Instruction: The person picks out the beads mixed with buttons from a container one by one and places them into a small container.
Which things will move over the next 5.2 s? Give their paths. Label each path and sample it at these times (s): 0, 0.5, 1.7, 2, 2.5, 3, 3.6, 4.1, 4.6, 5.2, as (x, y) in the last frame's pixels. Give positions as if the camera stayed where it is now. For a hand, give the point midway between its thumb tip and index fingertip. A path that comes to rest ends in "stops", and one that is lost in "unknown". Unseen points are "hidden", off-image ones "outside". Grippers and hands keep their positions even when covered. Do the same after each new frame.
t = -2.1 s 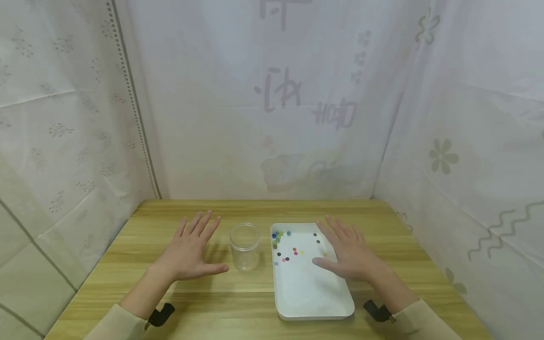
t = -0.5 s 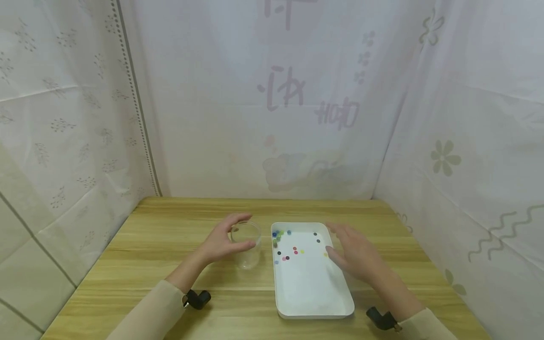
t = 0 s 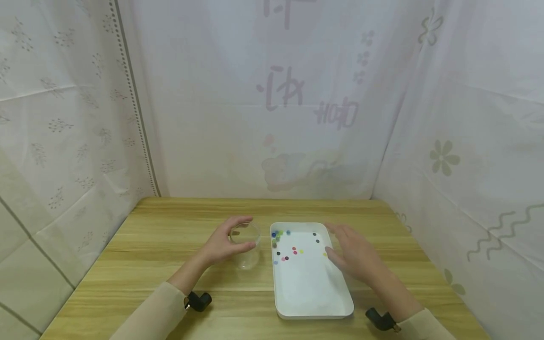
right hand: (336, 237) (336, 237) (347, 218) (347, 213) (337, 208) (319, 216) (304, 219) (294, 228) (290, 238) (285, 247)

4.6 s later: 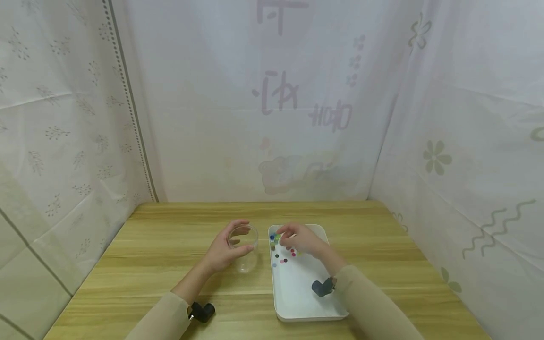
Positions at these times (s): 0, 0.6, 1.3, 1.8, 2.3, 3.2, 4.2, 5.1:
brown bead: (273, 248) (273, 248) (273, 248) (273, 248) (273, 247) (274, 246) (278, 238) (287, 228)
right hand: (288, 240) (284, 249) (283, 249) (283, 250) (283, 250) (283, 249) (287, 240) (297, 228)

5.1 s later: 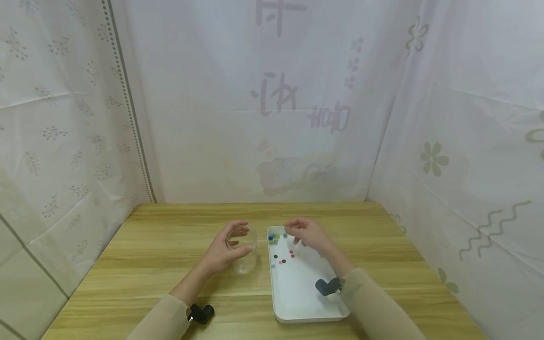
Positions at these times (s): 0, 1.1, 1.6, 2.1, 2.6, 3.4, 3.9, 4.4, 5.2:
brown bead: (286, 230) (282, 222) (277, 221) (270, 219) (265, 220) (256, 222) (250, 224) (246, 226) hidden
right hand: (295, 230) (291, 224) (286, 222) (279, 221) (274, 222) (265, 223) (258, 225) (254, 228) (252, 229)

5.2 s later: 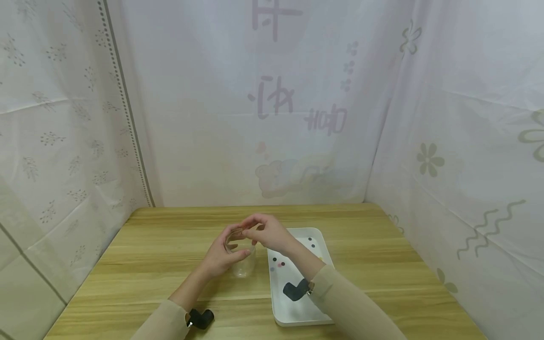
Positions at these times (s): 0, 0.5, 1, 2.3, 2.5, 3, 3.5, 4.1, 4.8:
right hand: (251, 231) (255, 223) (270, 219) (288, 228) (286, 231) (283, 239) (283, 244) (283, 247) (282, 249)

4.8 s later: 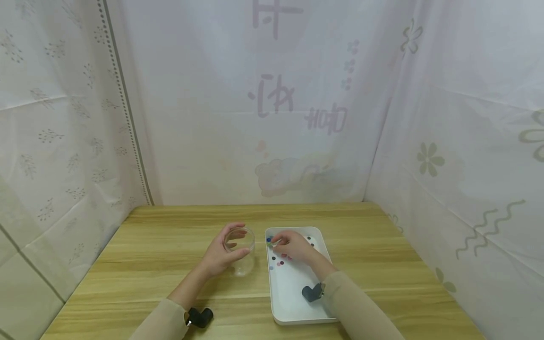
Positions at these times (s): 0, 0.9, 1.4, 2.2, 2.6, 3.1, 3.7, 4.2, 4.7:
olive green bead: (273, 245) (270, 249) (270, 250) (272, 244) (273, 239) (277, 233) (279, 229) stops
right hand: (281, 248) (280, 253) (280, 254) (281, 247) (283, 242) (287, 236) (287, 231) stops

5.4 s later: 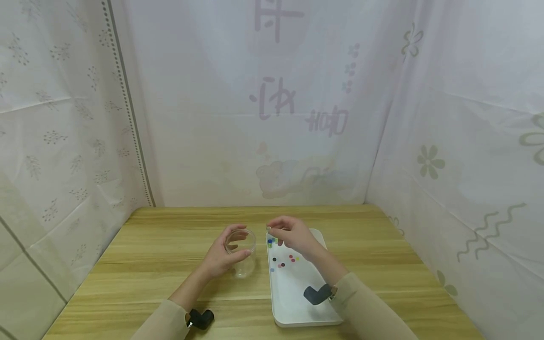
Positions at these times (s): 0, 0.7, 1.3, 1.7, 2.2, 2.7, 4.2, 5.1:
olive green bead: (269, 228) (259, 228) (251, 228) (247, 227) (243, 228) hidden hidden hidden
right hand: (277, 230) (267, 230) (260, 230) (255, 230) (252, 229) (251, 227) (288, 225) (294, 230)

